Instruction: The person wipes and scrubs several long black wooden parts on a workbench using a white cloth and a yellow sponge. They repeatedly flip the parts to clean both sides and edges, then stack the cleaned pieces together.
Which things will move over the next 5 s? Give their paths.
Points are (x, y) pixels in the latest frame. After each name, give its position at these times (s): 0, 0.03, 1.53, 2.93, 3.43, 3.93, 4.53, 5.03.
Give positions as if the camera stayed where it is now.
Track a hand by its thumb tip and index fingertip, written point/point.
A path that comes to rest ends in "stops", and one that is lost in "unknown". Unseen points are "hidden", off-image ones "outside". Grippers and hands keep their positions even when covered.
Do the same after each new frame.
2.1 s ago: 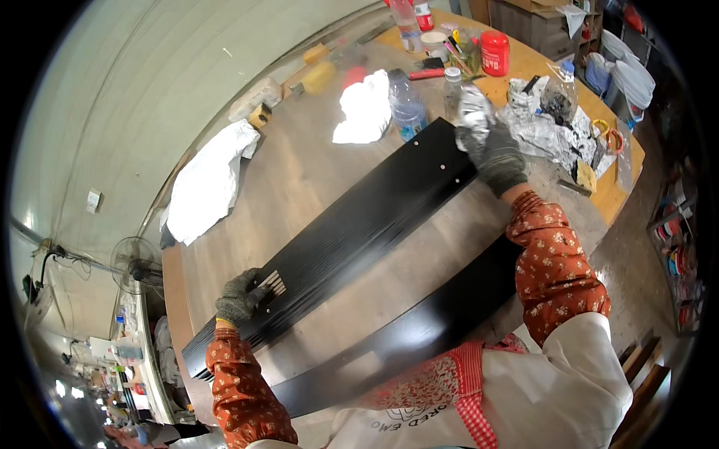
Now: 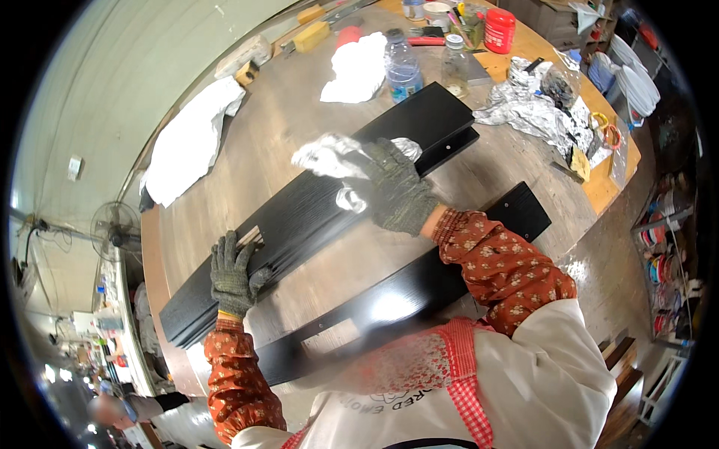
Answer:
stained white wiping cloth: (331, 158) (328, 162) (240, 236) (203, 259) (166, 305) (181, 337) (212, 352) (254, 314)
long black wooden plank with cutout: (286, 213) (286, 213) (286, 213) (286, 213) (286, 213) (302, 198) (292, 247) (259, 238)
left hand: (267, 271)/(248, 245) (266, 272)/(247, 247) (254, 266)/(218, 234) (201, 275)/(192, 264) (166, 321)/(166, 320) (185, 351)/(184, 351) (222, 371)/(217, 371) (262, 333)/(251, 323)
right hand: (364, 184)/(343, 159) (361, 190)/(337, 168) (260, 262)/(237, 202) (298, 237)/(275, 218) (319, 241)/(281, 217) (291, 259)/(265, 231) (268, 268)/(261, 257) (232, 262)/(242, 236)

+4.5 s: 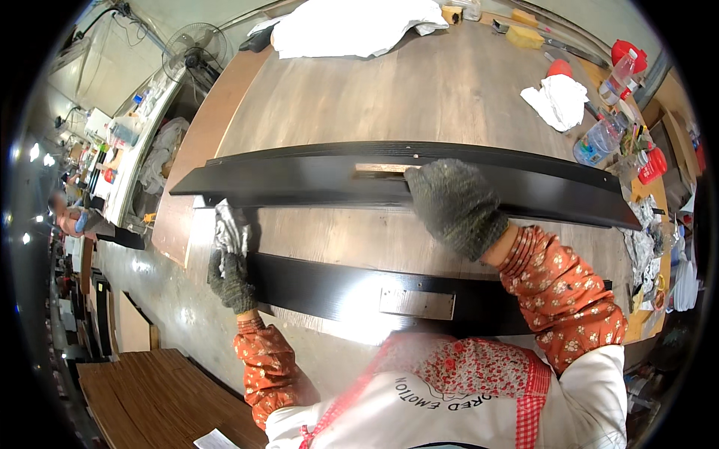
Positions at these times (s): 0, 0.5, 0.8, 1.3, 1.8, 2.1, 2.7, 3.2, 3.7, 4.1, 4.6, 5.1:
stained white wiping cloth: (230, 228) (344, 226) (355, 224) (353, 204) (563, 277) (600, 287) (534, 274) (352, 282) (327, 258) (189, 252) (189, 255) (250, 257)
long black wooden plank with cutout: (388, 184) (369, 154) (374, 146) (432, 153) stops
long black wooden plank with cutout: (388, 290) (388, 290) (388, 290) (388, 290) (388, 290) (388, 290) (388, 290) (388, 290) (388, 290) (365, 296) (397, 291) (413, 298)
left hand: (228, 255)/(220, 251) (333, 251)/(330, 233) (345, 247)/(341, 226) (340, 223)/(318, 190) (466, 322)/(497, 284) (447, 316)/(473, 290) (521, 309)/(510, 284) (339, 313)/(333, 293) (326, 290)/(314, 276) (195, 259)/(191, 258) (189, 270)/(185, 271) (249, 288)/(233, 271)
right hand: (418, 195)/(418, 179) (397, 160)/(417, 144) (399, 144)/(409, 124) (427, 256)/(441, 145) (540, 290)/(551, 263) (579, 290)/(587, 276) (511, 306)/(521, 284) (543, 288)/(552, 267) (545, 288)/(553, 269) (546, 284)/(552, 266) (431, 344)/(434, 290) (430, 329)/(435, 291)

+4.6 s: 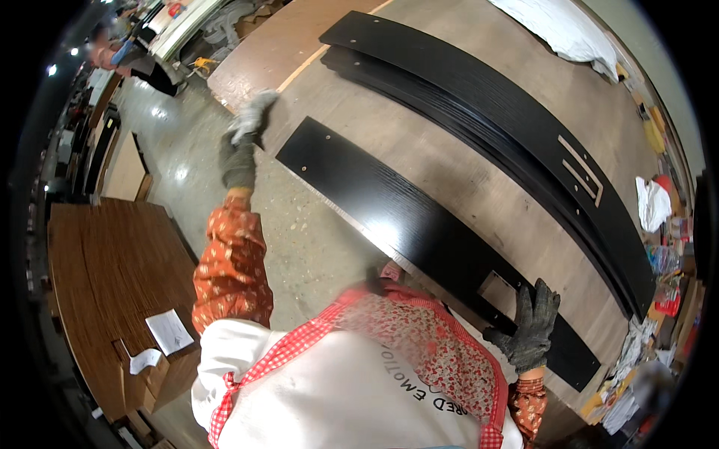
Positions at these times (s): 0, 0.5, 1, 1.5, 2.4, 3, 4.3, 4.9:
stained white wiping cloth: (254, 114) (366, 156) (513, 250) (620, 317) (611, 319) stops
long black wooden plank with cutout: (477, 267) (471, 276) (471, 276) (471, 276) (471, 276) (493, 261) (504, 293) (504, 293)
thin metal scraper blade: hidden hidden (605, 368) (602, 371) (589, 378) (553, 323) hidden (271, 163)
left hand: (249, 132)/(239, 131) (355, 192)/(342, 161) (510, 287)/(522, 262) (615, 339)/(636, 328) (486, 331)/(530, 293) (346, 227)/(383, 172) (274, 180)/(284, 150) (255, 179)/(260, 159)
right hand: (488, 332)/(522, 288) (494, 318)/(519, 288) (602, 374)/(605, 370) (597, 379)/(601, 372) (582, 387)/(587, 381) (539, 337)/(545, 333) (405, 233)/(413, 226) (285, 188)/(297, 179)

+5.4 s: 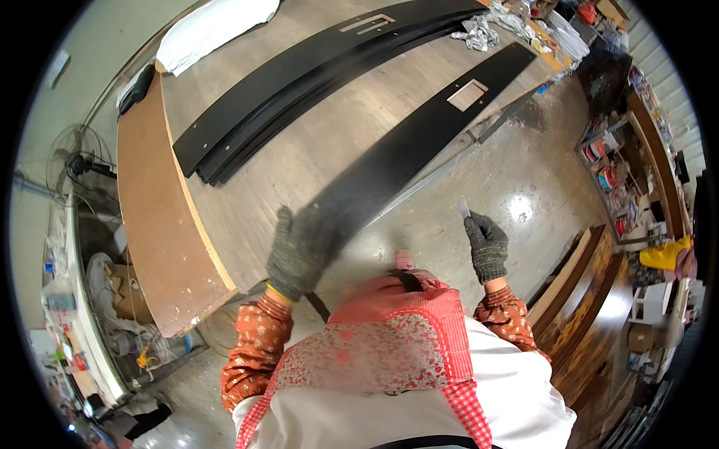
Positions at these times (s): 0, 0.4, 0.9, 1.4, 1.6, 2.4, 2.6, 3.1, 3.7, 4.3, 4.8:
long black wooden plank with cutout: (444, 114) (428, 132) (402, 154) (414, 128) (405, 139) (410, 114) (402, 120) (405, 122) (403, 125) (403, 125) (412, 119)
thin metal scraper blade: (465, 208) (481, 187) (469, 145) (454, 83) (508, 59) (443, 89) (455, 76) (402, 106) (333, 167) (252, 252) hidden
left hand: (327, 252)/(328, 219) (276, 290)/(272, 277) (240, 296)/(246, 288) (257, 332)/(246, 330) (249, 340)/(242, 337) (271, 316)/(261, 319) (275, 313)/(265, 309) (286, 287)/(282, 284) (284, 333)/(283, 325) (292, 317)/(288, 308) (298, 276)/(297, 273)
right hand: (466, 220)/(468, 214) (483, 202)/(486, 195) (479, 156)/(479, 149) (465, 88)/(458, 84) (510, 58)/(510, 59) (452, 97)/(448, 94) (460, 77)/(455, 76) (410, 117)/(408, 110) (295, 230)/(288, 226) (280, 252)/(270, 242) (349, 212)/(343, 202)

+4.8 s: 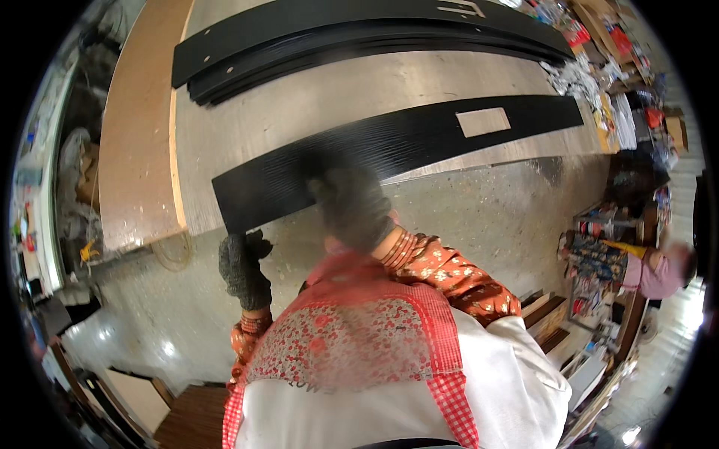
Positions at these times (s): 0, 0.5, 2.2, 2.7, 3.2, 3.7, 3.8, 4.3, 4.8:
stained white wiping cloth: (567, 79) (567, 79) (573, 70) (544, 10) (612, 75) (598, 91) (602, 73) (594, 39) (521, 97)
long black wooden plank with cutout: (449, 128) (452, 120) (502, 116) stops
clear glass bottle with white cap: hidden hidden (561, 27) (558, 30) (603, 54) (605, 72) (584, 66) stops
left hand: (254, 240)/(254, 234) (250, 247)/(250, 243) (455, 136)/(450, 113) (448, 126)/(429, 113) (447, 125)/(431, 115) (444, 124)/(430, 114) (440, 125)/(422, 118) (453, 127)/(439, 104) (461, 162)/(459, 104)
right hand: (333, 192)/(331, 179) (427, 152)/(424, 140) (572, 75)/(575, 72) (550, 15)/(549, 2) (618, 76)/(613, 67) (603, 87)/(606, 82) (600, 84)/(603, 75) (606, 50)/(611, 41) (524, 101)/(528, 91)

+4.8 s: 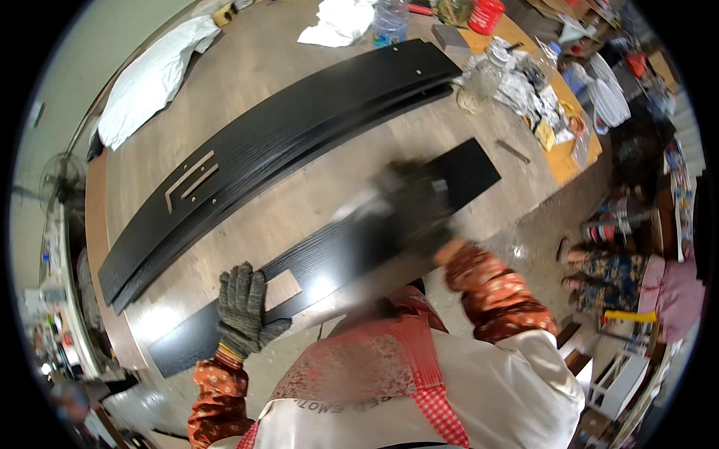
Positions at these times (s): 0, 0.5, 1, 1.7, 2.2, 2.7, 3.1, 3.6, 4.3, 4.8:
stained white wiping cloth: (365, 203) (441, 146) (457, 149) (279, 280) (279, 277) (185, 313) (187, 309) (183, 331) (264, 278) (227, 305)
left hand: (286, 323)/(258, 275) (283, 320)/(259, 275) (277, 320)/(256, 276) (287, 319)/(254, 270) (280, 313)/(246, 278) (184, 368)/(171, 360) (185, 365)/(174, 362) (184, 367)/(176, 362) (180, 367)/(171, 362) (160, 350)/(152, 345)
right hand: (393, 191)/(396, 173) (452, 164)/(455, 151) (456, 163)/(468, 152) (286, 292)/(274, 266) (296, 280)/(297, 253) (192, 320)/(188, 305) (193, 321)/(186, 299) (192, 340)/(179, 323) (269, 297)/(271, 276) (234, 319)/(229, 297)

